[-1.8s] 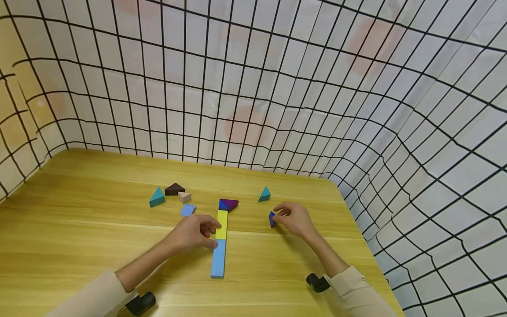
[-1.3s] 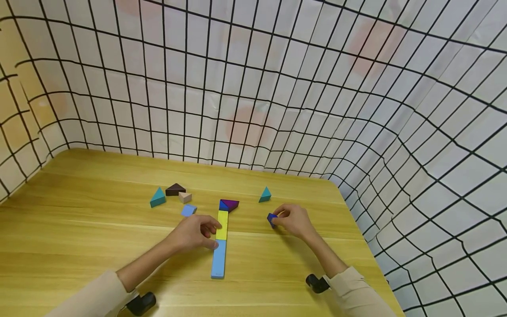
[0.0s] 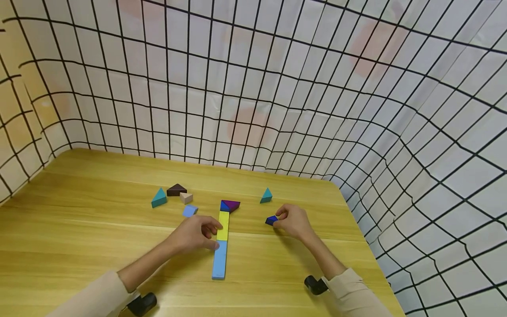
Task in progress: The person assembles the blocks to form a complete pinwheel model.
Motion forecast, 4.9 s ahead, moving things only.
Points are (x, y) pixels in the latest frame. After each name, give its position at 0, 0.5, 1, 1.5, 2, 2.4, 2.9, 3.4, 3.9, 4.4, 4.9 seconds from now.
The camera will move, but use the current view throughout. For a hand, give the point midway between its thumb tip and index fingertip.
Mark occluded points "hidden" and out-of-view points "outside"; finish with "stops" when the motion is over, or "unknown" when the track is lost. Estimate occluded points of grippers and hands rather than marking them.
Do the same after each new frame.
dark blue triangular block: (271, 220) (271, 220) (272, 218) (270, 217) (269, 217) (262, 210) (245, 190) (231, 185) (227, 191) stops
right hand: (278, 220) (277, 219) (274, 219) (274, 217) (273, 215) (267, 208) (250, 190) (236, 183) (232, 188) (234, 191) (232, 186)

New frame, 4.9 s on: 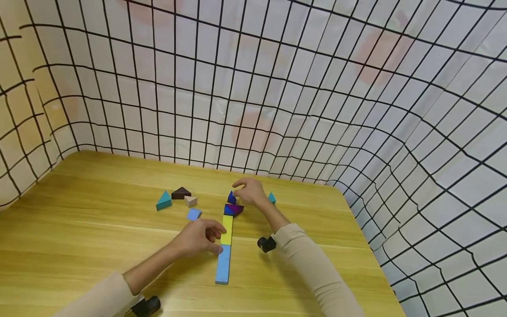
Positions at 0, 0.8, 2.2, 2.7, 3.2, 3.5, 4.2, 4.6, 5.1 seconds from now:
right hand: (236, 190) (235, 196) (232, 198) (233, 198) (239, 193) (246, 191) (273, 191) (274, 196) (273, 199)

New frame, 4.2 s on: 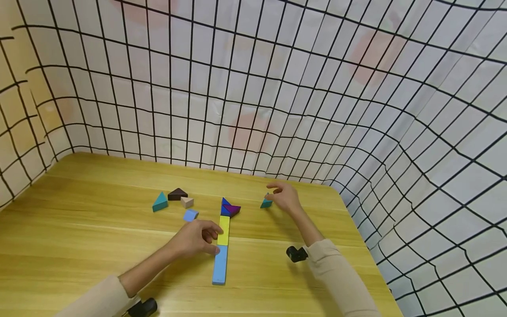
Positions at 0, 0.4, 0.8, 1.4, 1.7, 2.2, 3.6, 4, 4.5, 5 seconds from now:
teal triangular block: (266, 203) (267, 202) (266, 202) (262, 202) (261, 201) (260, 201) (259, 202) (255, 201) (252, 201) (245, 199)
right hand: (270, 191) (271, 196) (270, 199) (270, 199) (269, 199) (268, 200) (265, 200) (260, 200) (259, 197) (252, 194)

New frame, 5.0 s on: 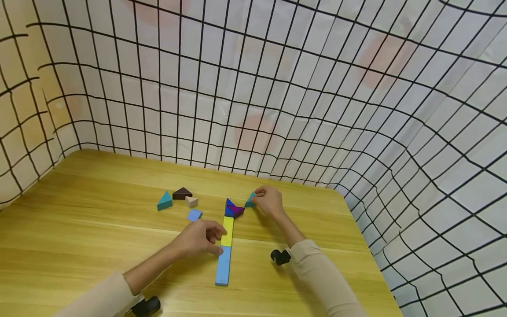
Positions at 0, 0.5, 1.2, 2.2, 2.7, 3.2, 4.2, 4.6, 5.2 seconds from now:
teal triangular block: (250, 201) (245, 198) (241, 196) (232, 196) stops
right hand: (257, 195) (250, 194) (246, 195) (239, 194) (241, 195) (243, 194) (244, 197) (244, 191) (241, 193)

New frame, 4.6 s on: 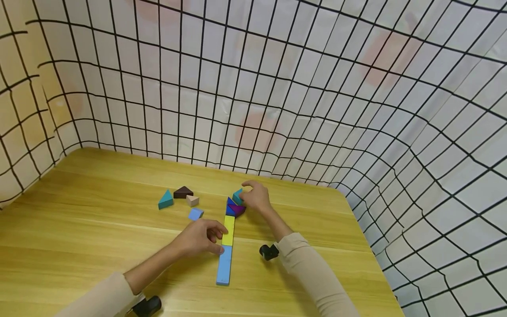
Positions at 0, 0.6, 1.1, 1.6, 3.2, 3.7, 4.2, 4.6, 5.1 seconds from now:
right hand: (245, 191) (242, 192) (241, 193) (240, 194) (240, 195) (241, 193) (242, 212) (238, 229) (233, 239)

